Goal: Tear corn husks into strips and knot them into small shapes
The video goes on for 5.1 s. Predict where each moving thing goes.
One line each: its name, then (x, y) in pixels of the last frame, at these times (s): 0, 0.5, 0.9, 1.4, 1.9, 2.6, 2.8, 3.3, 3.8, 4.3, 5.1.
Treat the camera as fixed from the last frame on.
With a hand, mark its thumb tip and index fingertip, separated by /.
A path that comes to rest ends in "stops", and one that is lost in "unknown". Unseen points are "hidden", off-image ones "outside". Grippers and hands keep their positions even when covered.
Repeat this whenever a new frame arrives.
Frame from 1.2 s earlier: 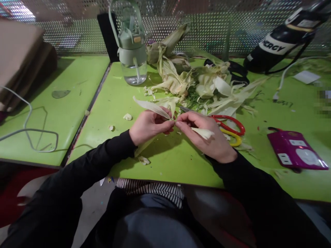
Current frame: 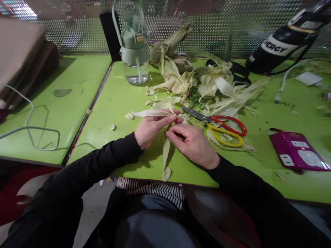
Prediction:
knotted corn husk strip: (171, 118) (175, 117) (181, 130) (181, 130) (180, 131) (180, 125) (177, 121) (176, 120) (174, 119) (169, 116) (174, 120)
left hand: (177, 116)/(179, 114) (177, 121)/(180, 116) (184, 135)/(185, 133) (185, 135)/(189, 139) (191, 137)/(186, 141) (187, 127)/(186, 132) (179, 122)/(181, 125) (175, 127)/(177, 121) (181, 122)/(177, 121) (170, 113)/(173, 113) (174, 122)/(176, 122)
right hand: (167, 131)/(173, 141) (185, 111)/(185, 122) (180, 114)/(180, 124) (177, 117)/(181, 124) (175, 124)/(176, 126) (182, 115)/(182, 115) (178, 118)/(181, 117) (177, 121)/(175, 121) (178, 121)/(180, 125) (173, 128)/(173, 127) (179, 117)/(179, 121)

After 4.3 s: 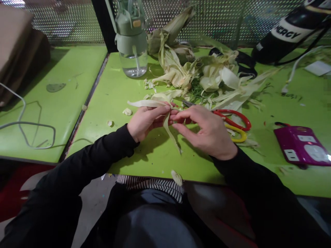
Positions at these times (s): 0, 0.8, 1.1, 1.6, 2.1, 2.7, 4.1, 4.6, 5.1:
knotted corn husk strip: (170, 110) (175, 115) (174, 113) (169, 106) (175, 115) stops
left hand: (171, 107)/(173, 107) (174, 117)/(176, 117) (175, 114)/(177, 113) (169, 106)/(173, 103) (177, 121)/(178, 122) (175, 121)/(177, 119) (176, 124)/(175, 123) (177, 117)/(176, 120) (176, 124)/(173, 126)
right hand: (173, 123)/(174, 122) (180, 111)/(180, 116) (183, 109)/(184, 104) (176, 116)/(177, 110) (180, 115)/(177, 115) (179, 116)/(181, 116) (183, 113)/(180, 114) (184, 110)/(183, 110) (175, 118)/(175, 119)

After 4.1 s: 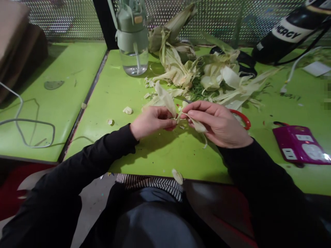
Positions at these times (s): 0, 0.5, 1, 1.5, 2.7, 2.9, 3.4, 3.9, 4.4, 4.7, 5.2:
knotted corn husk strip: (177, 117) (177, 115) (175, 115) (175, 113) (181, 119) (176, 121) (178, 122) (181, 121) (182, 124) (185, 123) (183, 126)
left hand: (178, 123)/(176, 122) (179, 116)/(178, 120) (178, 123)/(175, 125) (180, 127)/(179, 129) (184, 127)/(181, 133) (180, 122)/(181, 126) (173, 121)/(180, 120) (179, 126)/(182, 118) (183, 130)/(186, 124) (180, 127)/(184, 123) (184, 129)/(186, 124)
right hand: (185, 112)/(183, 113) (186, 109)/(185, 109) (177, 117)/(177, 118) (175, 118)/(177, 115) (184, 112)/(175, 111) (178, 118)/(175, 120) (184, 117)/(183, 122) (186, 117)/(185, 121) (185, 122)/(184, 126) (188, 120)/(186, 121) (185, 121)/(187, 119)

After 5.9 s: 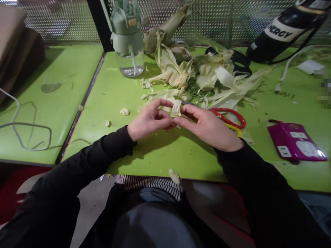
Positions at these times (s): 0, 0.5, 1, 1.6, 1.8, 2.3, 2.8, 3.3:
knotted corn husk strip: (176, 112) (177, 111) (174, 114) (177, 117) (175, 114) (176, 125) (178, 126) (166, 112)
left hand: (174, 121)/(172, 108) (176, 135)/(175, 122) unknown
right hand: (171, 117)/(172, 119) (176, 113)/(178, 111) (172, 123)/(174, 129) (177, 108)/(173, 114) (174, 110)/(173, 115) (171, 115)/(170, 112) (170, 116)/(175, 117) (164, 122)/(170, 130)

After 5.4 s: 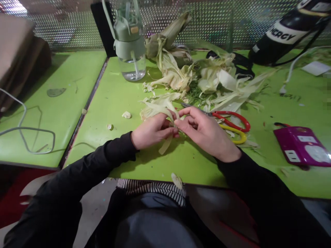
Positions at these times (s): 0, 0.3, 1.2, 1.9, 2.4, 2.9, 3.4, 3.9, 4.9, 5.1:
knotted corn husk strip: (173, 122) (176, 119) (180, 119) (181, 121) (180, 124) (182, 116) (183, 120) (186, 121) (181, 120) (178, 121)
left hand: (180, 129)/(175, 133) (171, 124)/(174, 119) (184, 117)/(175, 121) (183, 126)/(178, 119) (186, 131)/(179, 126) (174, 122)/(176, 120) (177, 120)/(180, 124) (182, 129)/(179, 123) (182, 124)/(177, 119) (182, 125)/(176, 117)
right hand: (173, 121)/(177, 119) (174, 114)/(182, 117) (181, 112)/(184, 119) (185, 109)/(187, 118) (182, 117)/(185, 124) (187, 106)/(187, 114) (186, 109)/(185, 115) (189, 107)/(189, 116) (182, 113)/(183, 117) (180, 113)/(182, 120)

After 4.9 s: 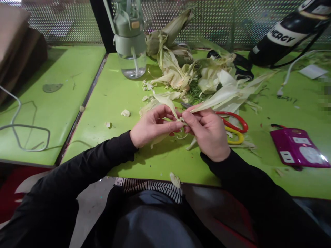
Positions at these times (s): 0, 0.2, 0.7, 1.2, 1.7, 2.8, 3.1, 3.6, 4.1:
knotted corn husk strip: (181, 119) (179, 120) (177, 118) (164, 107) (167, 111) (176, 115) (178, 114) (175, 116) (176, 113)
left hand: (182, 123)/(177, 118) (183, 124)/(177, 117) (178, 121)/(177, 121) (166, 106)/(170, 106) (169, 107)/(172, 107) (175, 111)/(172, 121) (179, 118)/(172, 115) (183, 117)/(178, 111) (181, 113)/(173, 110)
right hand: (182, 112)/(183, 116) (181, 113)/(182, 119) (180, 110)/(178, 117) (219, 90)/(215, 86) (176, 123)/(166, 119) (181, 117)/(184, 116) (181, 112)/(185, 110) (176, 117)/(180, 117) (180, 114)/(183, 118)

